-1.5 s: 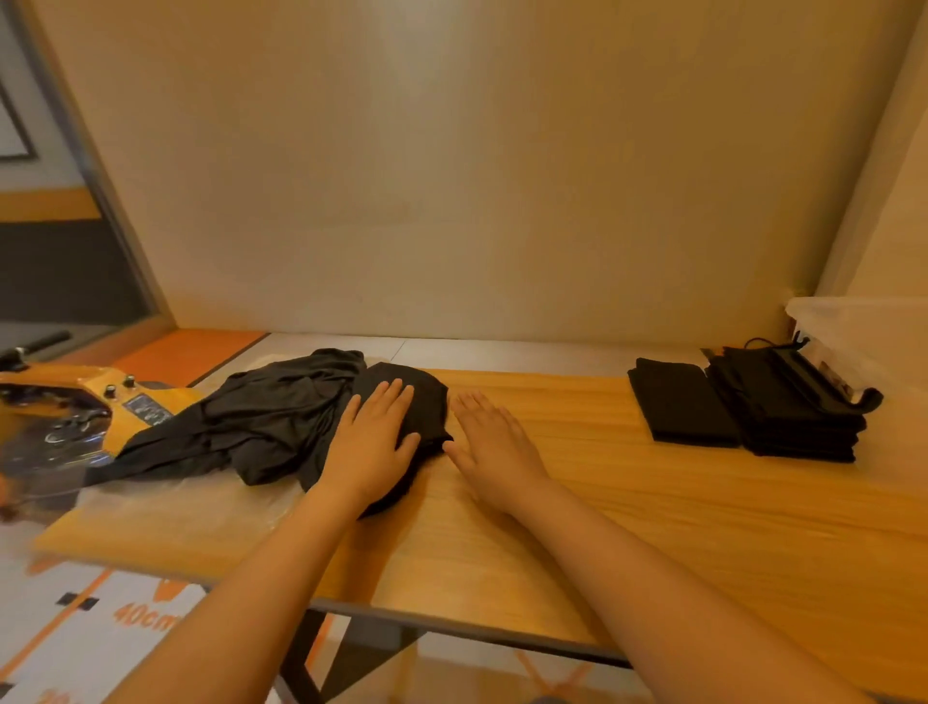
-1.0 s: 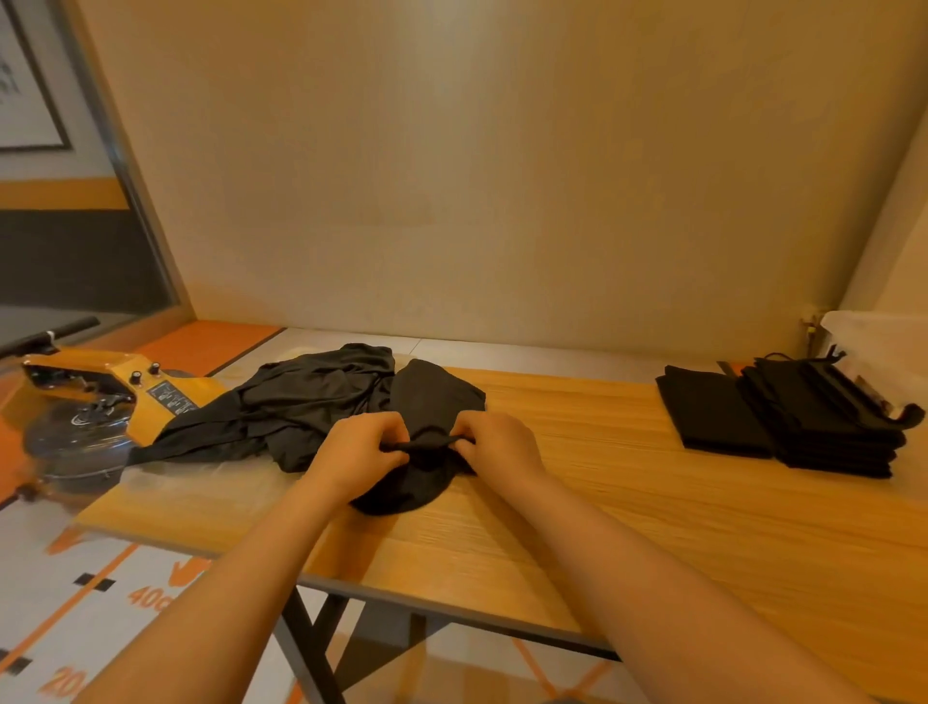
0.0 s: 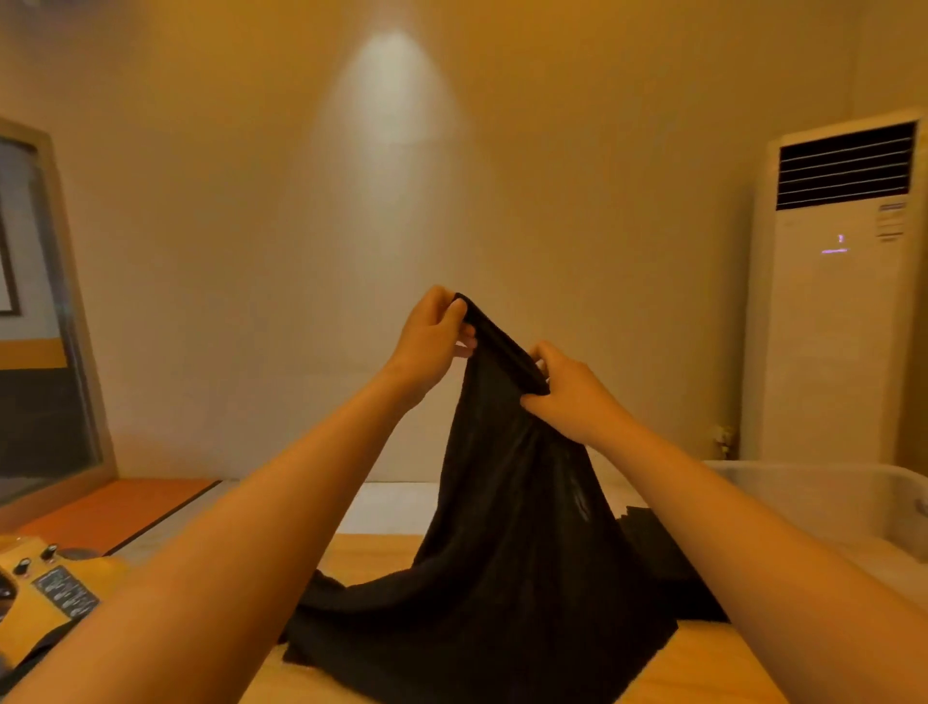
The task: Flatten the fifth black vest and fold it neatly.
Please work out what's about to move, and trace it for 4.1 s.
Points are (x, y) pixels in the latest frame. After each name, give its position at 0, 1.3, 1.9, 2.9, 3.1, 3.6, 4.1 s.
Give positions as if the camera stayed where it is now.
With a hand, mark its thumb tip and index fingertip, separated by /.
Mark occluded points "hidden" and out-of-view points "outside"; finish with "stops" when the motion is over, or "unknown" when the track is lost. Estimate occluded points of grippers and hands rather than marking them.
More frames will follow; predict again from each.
black sleeveless vest: (508, 566) (515, 690) (520, 691) (488, 598) (492, 557) (512, 450) (496, 589)
left hand: (456, 299)/(465, 310) (450, 597)/(453, 553) (499, 678)/(506, 687) (292, 516)/(297, 516) (297, 430)/(319, 420) (309, 280)/(317, 257) (332, 451)/(336, 460)
right hand: (518, 393)/(519, 374) (540, 635)/(577, 656) (582, 613)/(575, 631) (681, 504)/(671, 507) (673, 427)/(667, 436) (732, 294)/(732, 295) (671, 482)/(665, 478)

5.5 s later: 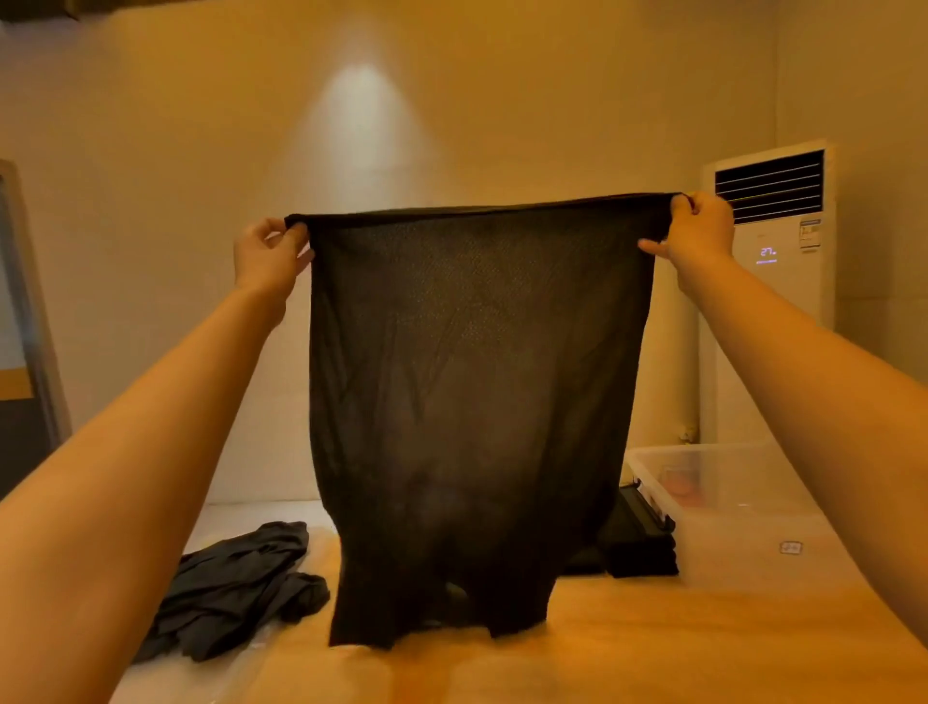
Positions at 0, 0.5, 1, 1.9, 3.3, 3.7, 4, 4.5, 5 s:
black sleeveless vest: (467, 406) (486, 473) (471, 526) (476, 620) (458, 558) (485, 491) (501, 456) (539, 453) (502, 442)
left hand: (302, 227)/(304, 227) (328, 291)/(326, 289) (415, 361)/(419, 362) (494, 677)/(495, 657) (369, 504)/(379, 500) (342, 385)/(350, 379) (321, 316)/(330, 314) (320, 294)/(331, 303) (378, 335)/(379, 335)
right hand: (677, 200)/(663, 218) (643, 265)/(628, 273) (592, 453)/(586, 461) (585, 553)/(579, 556) (637, 488)/(630, 483) (648, 353)/(654, 360) (691, 278)/(680, 281) (723, 260)/(705, 273) (606, 320)/(605, 322)

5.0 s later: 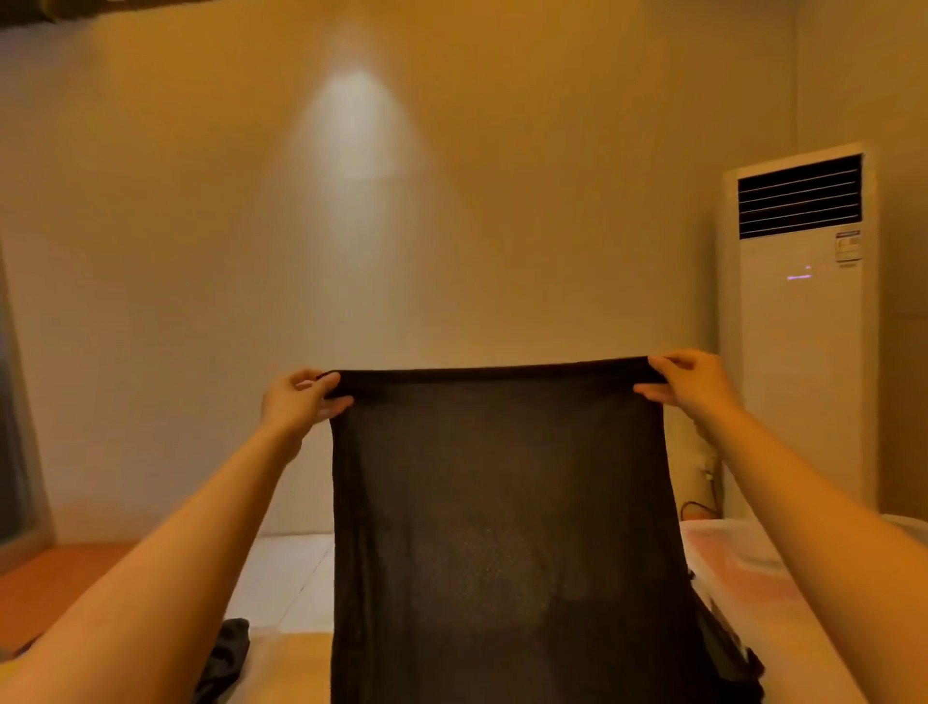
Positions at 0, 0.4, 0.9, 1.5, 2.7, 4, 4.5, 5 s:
black sleeveless vest: (508, 537) (488, 477) (486, 539) outside outside outside outside outside
left hand: (337, 382)/(339, 381) (304, 364)/(307, 362) (276, 427)/(284, 429) outside outside outside/(373, 667) outside outside
right hand: (651, 361)/(647, 362) (678, 341)/(665, 339) (674, 395)/(664, 395) outside outside (510, 695)/(518, 647) outside outside

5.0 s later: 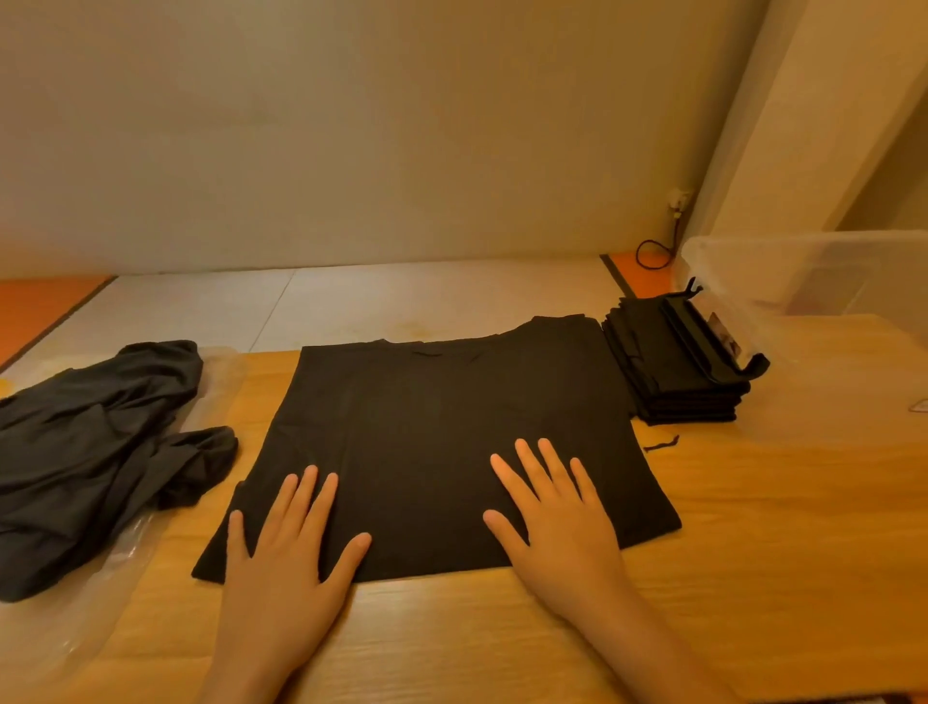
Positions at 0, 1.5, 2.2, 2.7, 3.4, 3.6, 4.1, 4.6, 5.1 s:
black sleeveless vest: (442, 450) (396, 575) (394, 618) (393, 667) (471, 228) (439, 236) (413, 523) (413, 570) (425, 578)
left hand: (359, 534)/(325, 459) outside/(229, 621) outside/(142, 673) outside (94, 20)/(112, 25) (142, 171)/(152, 163) (308, 465)/(295, 416) (316, 609)/(323, 486) (301, 604)/(289, 508)
right hand: (503, 513)/(500, 441) outside/(545, 584) (665, 686)/(622, 643) outside/(897, 434) (862, 3)/(828, 3) (801, 209)/(798, 180) outside/(303, 633) outside/(464, 541) outside/(321, 654)

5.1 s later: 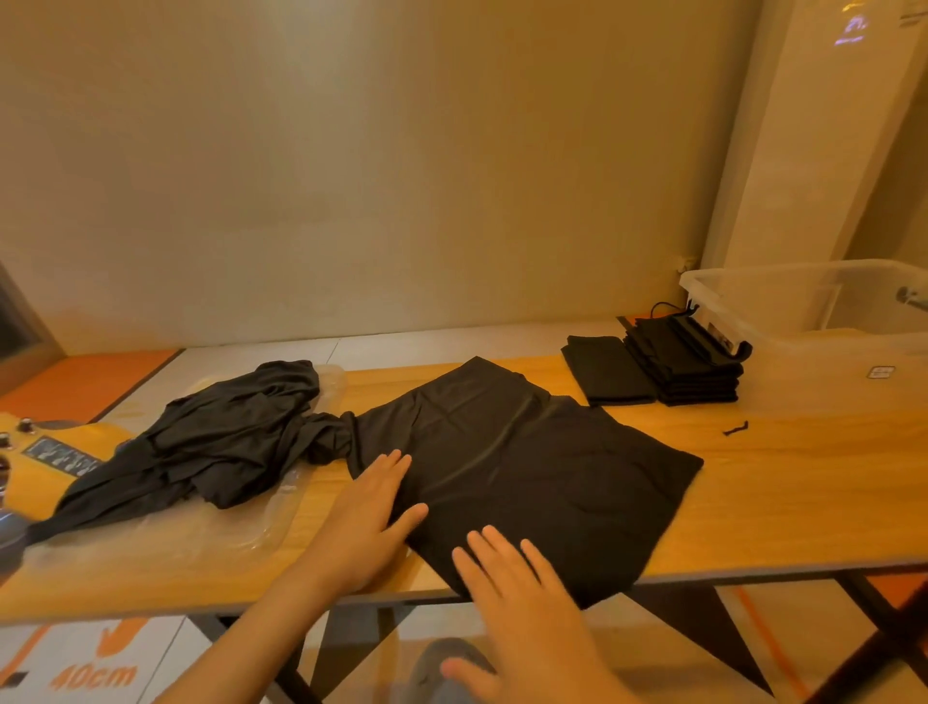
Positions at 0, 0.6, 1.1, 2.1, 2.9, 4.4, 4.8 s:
black sleeveless vest: (515, 479) (543, 487) (489, 509) (490, 515) (491, 507) (490, 502) (474, 476)
left hand: (427, 502)/(412, 444) (446, 446)/(440, 424) (419, 516)/(381, 481) (375, 415)/(377, 408) (404, 397)/(402, 365) (311, 617)/(336, 539) (270, 523)/(291, 507)
right hand: (438, 637)/(448, 524) (543, 541)/(542, 506) (551, 485)/(559, 440) (623, 399)/(621, 395) (582, 387)/(587, 356) (650, 624)/(605, 540) (636, 505)/(616, 476)

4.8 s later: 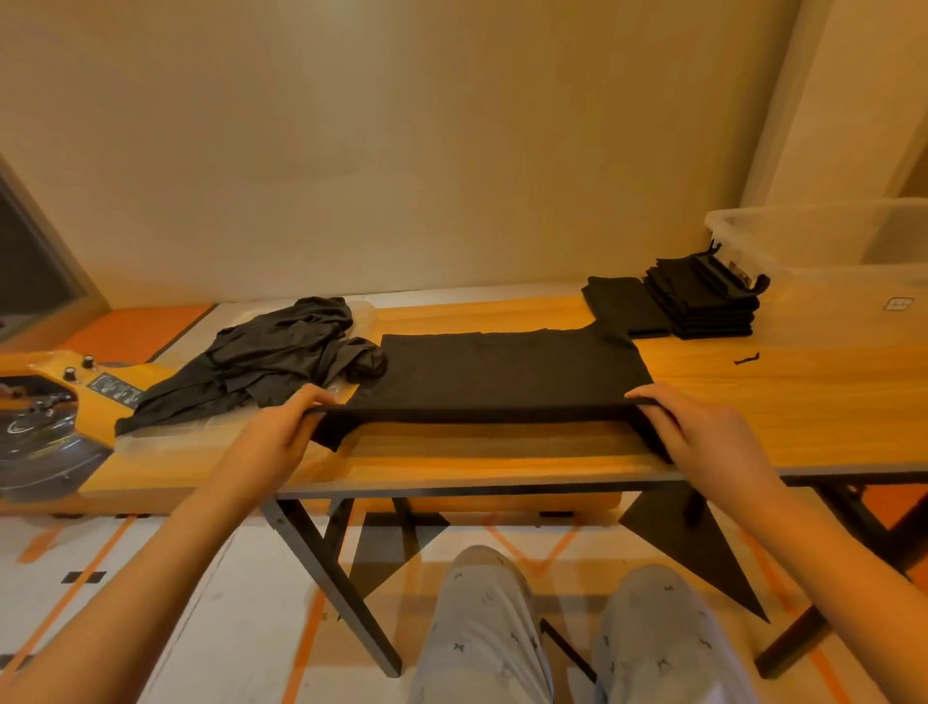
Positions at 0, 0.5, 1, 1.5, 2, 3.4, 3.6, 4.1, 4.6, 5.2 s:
black sleeveless vest: (496, 380) (441, 300) (542, 392) (519, 385) (502, 385) (498, 403) (496, 406) (500, 413) (500, 412) (492, 388)
left hand: (319, 417)/(337, 404) (245, 80)/(247, 78) (546, 281)/(540, 246) (481, 374)/(451, 343) (455, 392)/(439, 351) (379, 533)/(420, 465) (377, 530)/(413, 479) (389, 514)/(410, 469) (379, 501)/(413, 481) (361, 458)/(381, 471)
right hand: (641, 405)/(625, 383) (554, 166)/(534, 201) (648, 381)/(653, 368) (578, 362)/(582, 347) (549, 387)/(568, 355) (628, 518)/(602, 461) (647, 534)/(610, 467) (654, 525)/(608, 467) (631, 491)/(608, 466) (656, 427)/(627, 426)

